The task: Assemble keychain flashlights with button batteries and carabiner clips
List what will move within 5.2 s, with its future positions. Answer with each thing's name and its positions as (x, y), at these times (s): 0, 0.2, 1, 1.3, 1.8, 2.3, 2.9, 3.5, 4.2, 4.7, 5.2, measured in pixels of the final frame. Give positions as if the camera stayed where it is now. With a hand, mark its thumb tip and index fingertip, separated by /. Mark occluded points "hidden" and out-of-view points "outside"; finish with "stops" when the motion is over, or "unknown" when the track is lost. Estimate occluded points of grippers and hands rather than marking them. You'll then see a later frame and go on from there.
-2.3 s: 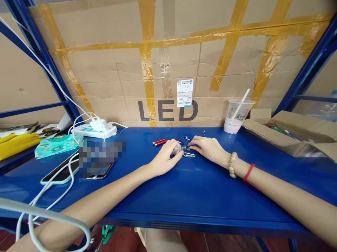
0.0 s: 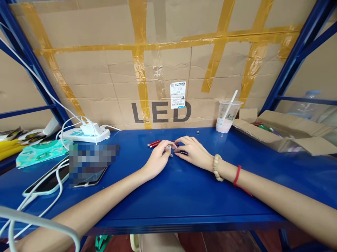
silver flashlight body: (168, 148) (167, 147) (171, 151) (170, 150) (169, 148) (171, 149) (172, 148) (173, 150) (174, 150) (177, 153) (176, 155)
small metal flashlight end cap: (198, 132) (198, 132) (198, 132) (198, 132) (199, 132) (200, 132) (179, 145) (179, 147) (179, 147) (183, 152) (180, 155)
left hand: (171, 149)/(176, 149) (174, 146)/(173, 147) (177, 152)/(177, 158) (177, 151)/(177, 155) (176, 147)/(177, 149) (178, 150)/(180, 151) (178, 150)/(179, 153) (179, 152)/(179, 151) (179, 150)/(181, 154) (179, 153)/(182, 160) (178, 156)/(182, 156)
right hand: (176, 153)/(175, 155) (178, 147)/(176, 149) (179, 150)/(175, 151) (179, 147)/(175, 147) (196, 135)/(193, 132) (200, 134)/(197, 132) (178, 145)/(178, 143) (178, 148)/(177, 146) (181, 145)/(180, 146) (182, 152)/(184, 152) (180, 155)/(184, 157)

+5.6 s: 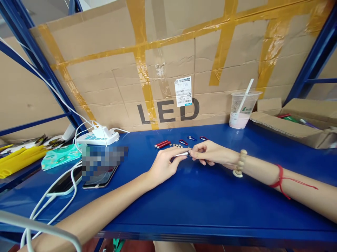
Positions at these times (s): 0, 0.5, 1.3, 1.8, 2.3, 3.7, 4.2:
silver flashlight body: (182, 154) (179, 151) (182, 160) (182, 157) (183, 160) (169, 143) (173, 146)
small metal flashlight end cap: (190, 153) (187, 150) (189, 159) (190, 156) (191, 160) hidden hidden
left hand: (187, 156)/(193, 150) (185, 151)/(189, 152) (187, 160)/(183, 163) (187, 157)/(188, 155) (188, 162)/(186, 163) (177, 142)/(176, 140) (182, 144)/(182, 144)
right hand: (186, 156)/(193, 161) (191, 149)/(190, 151) (188, 160)/(190, 161) (190, 155)/(192, 156) (192, 158)/(197, 165) (193, 158)/(198, 156) (188, 149)/(183, 141)

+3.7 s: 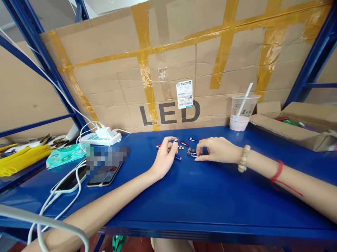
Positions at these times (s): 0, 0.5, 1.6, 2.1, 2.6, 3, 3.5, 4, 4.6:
silver flashlight body: (171, 143) (175, 146) (181, 150) (185, 156) (185, 157) (180, 151) (179, 150) (183, 157) (183, 159)
small metal flashlight end cap: hidden hidden (189, 147) (192, 156) (190, 155) (187, 149) (187, 149) (191, 156) (189, 159)
left hand: (178, 142)/(178, 141) (184, 145)/(184, 145) (188, 150)/(190, 152) (190, 157)/(192, 160) (188, 158)/(193, 159) (185, 152)/(189, 152) (184, 150)/(187, 150) (189, 159)/(185, 160) (189, 160)/(185, 164)
right hand: (194, 159)/(199, 157) (189, 149)/(185, 141) (192, 147)/(188, 146) (191, 158)/(194, 157) (187, 158)/(195, 168) (186, 151)/(191, 160) (191, 150)/(189, 149) (193, 153)/(194, 156) (188, 160)/(193, 163)

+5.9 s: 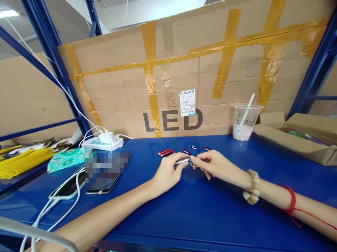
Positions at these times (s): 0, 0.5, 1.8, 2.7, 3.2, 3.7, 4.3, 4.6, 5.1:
silver flashlight body: (182, 161) (185, 164) (185, 163) (190, 167) (186, 166) (184, 164) (178, 159) stops
small metal flashlight end cap: (190, 160) (192, 163) (192, 163) (195, 166) (194, 166) (192, 164) (191, 166) (190, 166) (191, 162)
left hand: (186, 161)/(192, 160) (189, 164)/(192, 164) (191, 164)/(192, 164) (190, 167)/(194, 171) (190, 167)/(196, 166) (189, 164)/(197, 163) (186, 156)/(188, 156) (186, 156)/(186, 152) (188, 160)/(185, 153)
right hand: (189, 159)/(195, 170) (195, 160)/(195, 162) (194, 163)/(196, 164) (201, 163)/(201, 171) (191, 170)/(200, 177) (189, 165)/(194, 173) (193, 159)/(192, 158) (192, 168)/(188, 166) (190, 167)/(192, 170)

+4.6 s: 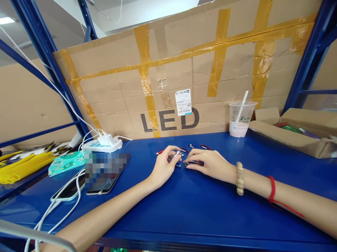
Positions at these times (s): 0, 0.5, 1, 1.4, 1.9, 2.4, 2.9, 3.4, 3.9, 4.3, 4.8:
silver flashlight body: (175, 155) (175, 157) (179, 156) (183, 160) (184, 164) (181, 163) (180, 161) (185, 164) (183, 166) stops
small metal flashlight end cap: (186, 164) (187, 160) (185, 154) (188, 158) (189, 163) (188, 161) (187, 159) (191, 163) (189, 165) (187, 160) (188, 162)
left hand: (181, 154)/(182, 151) (184, 158)/(181, 152) (185, 157)/(189, 153) (185, 159)/(191, 165) (187, 165)/(192, 165) (187, 164)/(193, 160) (185, 160)/(188, 168) (188, 164)/(192, 168) (187, 167)/(195, 165) (185, 161)/(191, 163) (186, 163)/(191, 167)
right hand: (187, 165)/(184, 164) (187, 165)/(188, 168) (188, 150)/(188, 152) (188, 156)/(190, 158) (188, 161)/(192, 165) (186, 161)/(192, 166) (190, 161)/(189, 158) (195, 158)/(196, 162) (186, 164)/(194, 171) (186, 158)/(192, 167) (191, 158)/(192, 161)

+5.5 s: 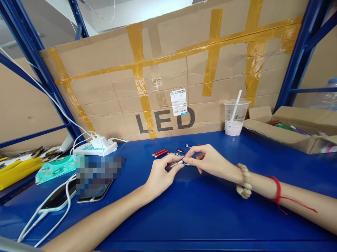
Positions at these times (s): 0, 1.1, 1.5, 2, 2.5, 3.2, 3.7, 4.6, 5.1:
silver flashlight body: (176, 163) (182, 170) (181, 166) (174, 162) (171, 161) (168, 156) (166, 157) (172, 161) (175, 165)
small metal flashlight end cap: (183, 161) (186, 169) (184, 164) (182, 160) (180, 158) (173, 149) (167, 150) (175, 156) (178, 161)
silver carabiner clip: (190, 165) (190, 165) (190, 165) (190, 165) (190, 165) (188, 165) (179, 168) (183, 173) (185, 173)
left hand: (183, 164)/(185, 162) (183, 170)/(188, 174) (181, 168)/(190, 163) (179, 161)/(183, 157) (180, 159)/(184, 158) (177, 155)/(176, 148) (179, 158)/(172, 161) (181, 163)/(173, 169) (181, 165)/(176, 171)
right hand: (182, 159)/(185, 163) (186, 169)/(195, 178) (182, 165)/(191, 177) (183, 160)/(187, 168) (184, 160)/(180, 156) (191, 166)/(192, 167) (183, 167)/(183, 167) (182, 173)/(184, 175) (184, 172)/(186, 177)

